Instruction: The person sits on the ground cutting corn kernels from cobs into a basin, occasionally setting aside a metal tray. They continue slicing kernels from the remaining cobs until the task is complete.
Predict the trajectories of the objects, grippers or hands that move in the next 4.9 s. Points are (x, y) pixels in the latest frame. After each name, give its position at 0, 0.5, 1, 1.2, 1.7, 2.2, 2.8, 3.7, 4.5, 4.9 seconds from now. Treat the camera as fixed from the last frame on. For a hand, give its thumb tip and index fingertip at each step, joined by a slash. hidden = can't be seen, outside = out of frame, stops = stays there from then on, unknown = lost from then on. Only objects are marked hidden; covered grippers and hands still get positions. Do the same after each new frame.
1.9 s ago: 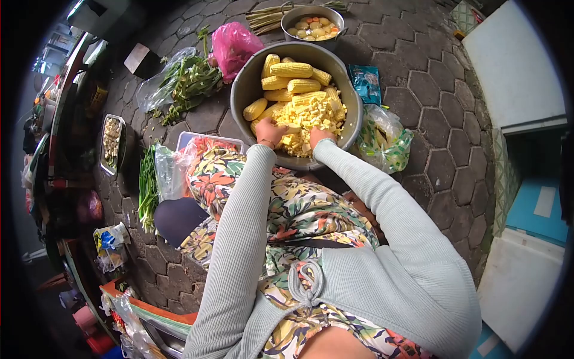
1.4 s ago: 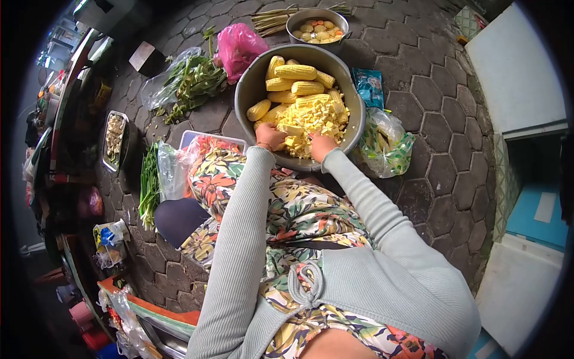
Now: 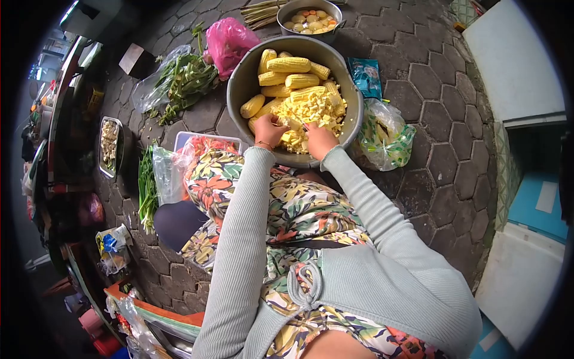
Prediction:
left hand: (289, 128)/(276, 123) (293, 129)/(281, 124) (280, 118)/(270, 122) (279, 120)/(272, 125) (281, 135)/(273, 128) (286, 134)/(277, 131) (282, 134)/(280, 127) (276, 119)/(275, 127) (277, 118)/(279, 130) (279, 113)/(280, 129)
right hand: (311, 134)/(316, 132) (306, 131)/(309, 132) (310, 137)/(315, 139) (307, 137)/(311, 138) (311, 141)/(316, 140) (311, 133)/(313, 130) (313, 132)/(316, 130) (313, 133)/(318, 132) (303, 141)/(309, 142) (306, 135)/(310, 136)

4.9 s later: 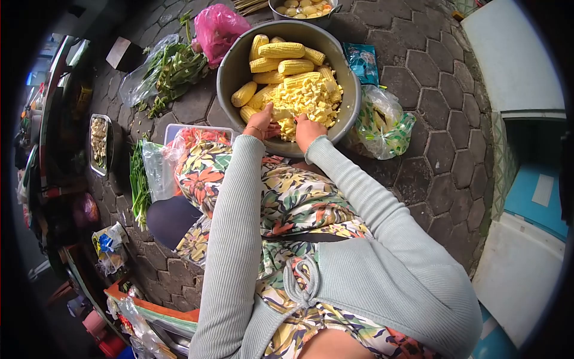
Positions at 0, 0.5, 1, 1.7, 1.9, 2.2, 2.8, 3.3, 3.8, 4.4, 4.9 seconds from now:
red-handled knife: (295, 118) (293, 121) (299, 121) (330, 145) (356, 151) (364, 162) (349, 141) (328, 132) (336, 131) (314, 117) (292, 109)
partly stripped corn cob: (279, 114) (280, 114) (279, 114) (282, 74) (348, 85) (383, 101) (378, 120) stops
yellow corn cob: (249, 115) (249, 115) (249, 115) (249, 115) (249, 115) (249, 115) (249, 115) (253, 117) (255, 118) (272, 102) (272, 101)
left hand: (272, 101)/(274, 117) (274, 101)/(275, 117) (275, 106)/(272, 116) (284, 68)/(274, 83) (350, 76)/(334, 85) (391, 106)/(377, 104) (285, 62)/(282, 60) (261, 124)/(268, 116) (263, 129)/(267, 121) (281, 102)/(267, 91) (284, 110)/(272, 95)
right hand: (301, 123)/(305, 123) (300, 125)/(304, 127) (305, 127)/(306, 125) (334, 146)/(333, 159) (359, 156)/(360, 168) (362, 162)/(362, 174) (354, 149)/(354, 159) (332, 139)/(335, 149) (339, 137)/(340, 147) (315, 124)/(318, 133) (295, 118)/(302, 117)

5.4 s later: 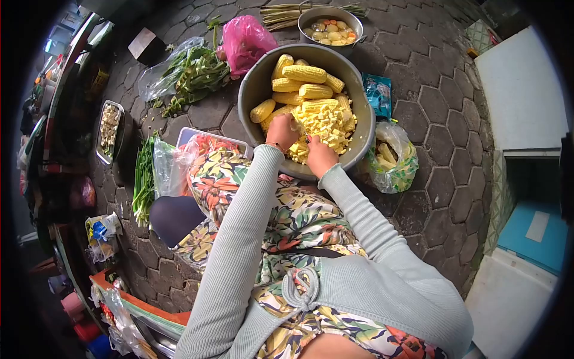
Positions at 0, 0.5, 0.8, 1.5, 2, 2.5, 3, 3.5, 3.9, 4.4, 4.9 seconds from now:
red-handled knife: (307, 138) (306, 139) (306, 140) (314, 139) (309, 141) (304, 138) (305, 146) (308, 149) (322, 147) (310, 144) (307, 146)
left hand: (299, 133)/(292, 121) (299, 136)/(293, 122) (299, 139)/(293, 125) (297, 136)/(293, 121) (296, 135)/(288, 125) (297, 140)/(290, 129) (294, 139)/(286, 129) (294, 143)/(285, 131) (294, 137)/(291, 127) (297, 141)/(286, 128) (299, 142)/(290, 131)
right hand: (309, 146)/(315, 145) (309, 145)/(313, 143) (310, 149)/(312, 145) (317, 148)/(323, 148) (310, 149)/(317, 147) (308, 149)/(312, 146) (312, 157)/(313, 154) (312, 158)/(314, 156) (323, 156)/(328, 154) (311, 153)/(318, 152) (310, 154)/(315, 152)

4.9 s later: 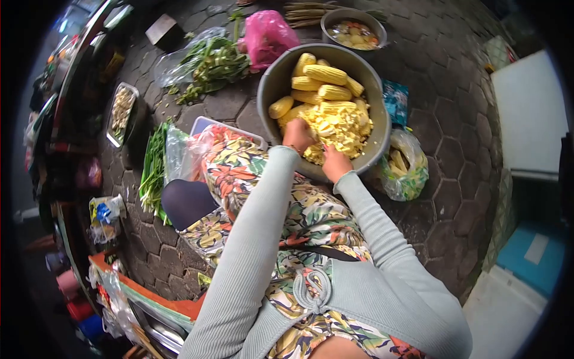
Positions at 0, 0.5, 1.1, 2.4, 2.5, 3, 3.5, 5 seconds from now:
red-handled knife: (323, 146) (326, 146) (336, 151) (339, 141) (331, 140) (319, 141) (322, 146) (323, 141)
left hand: (315, 142)/(307, 130) (313, 138)/(306, 126) (310, 134)/(303, 124) (300, 127)/(301, 124) (302, 129)/(300, 126) (307, 136)/(298, 125) (309, 135)/(300, 124) (303, 133)/(300, 122)
right hand: (325, 154)/(330, 153) (322, 149)/(325, 147) (339, 159)/(345, 160) (338, 148)/(339, 149) (333, 147)/(334, 146) (317, 148)/(323, 147) (321, 151)/(325, 151) (323, 148)/(328, 148)

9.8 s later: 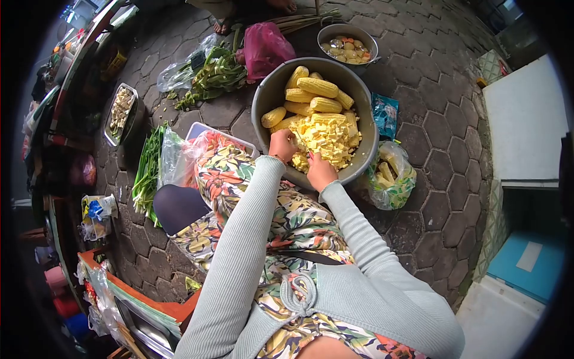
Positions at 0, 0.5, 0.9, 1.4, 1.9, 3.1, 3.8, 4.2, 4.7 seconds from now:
left hand: (298, 149)/(292, 137) (299, 149)/(294, 138) (302, 150)/(299, 140) (302, 152)/(294, 138) (301, 152)/(296, 140) (185, 232)/(179, 233) (293, 150)/(282, 143) (294, 151)/(284, 145) (292, 135)/(283, 139)
right hand: (309, 161)/(315, 161) (309, 160)/(314, 160) (313, 160)/(317, 158) (310, 162)/(315, 161) (309, 165)/(316, 165) (327, 156)/(331, 153) (314, 163)/(321, 163) (315, 161)/(317, 160) (317, 165)/(324, 163)

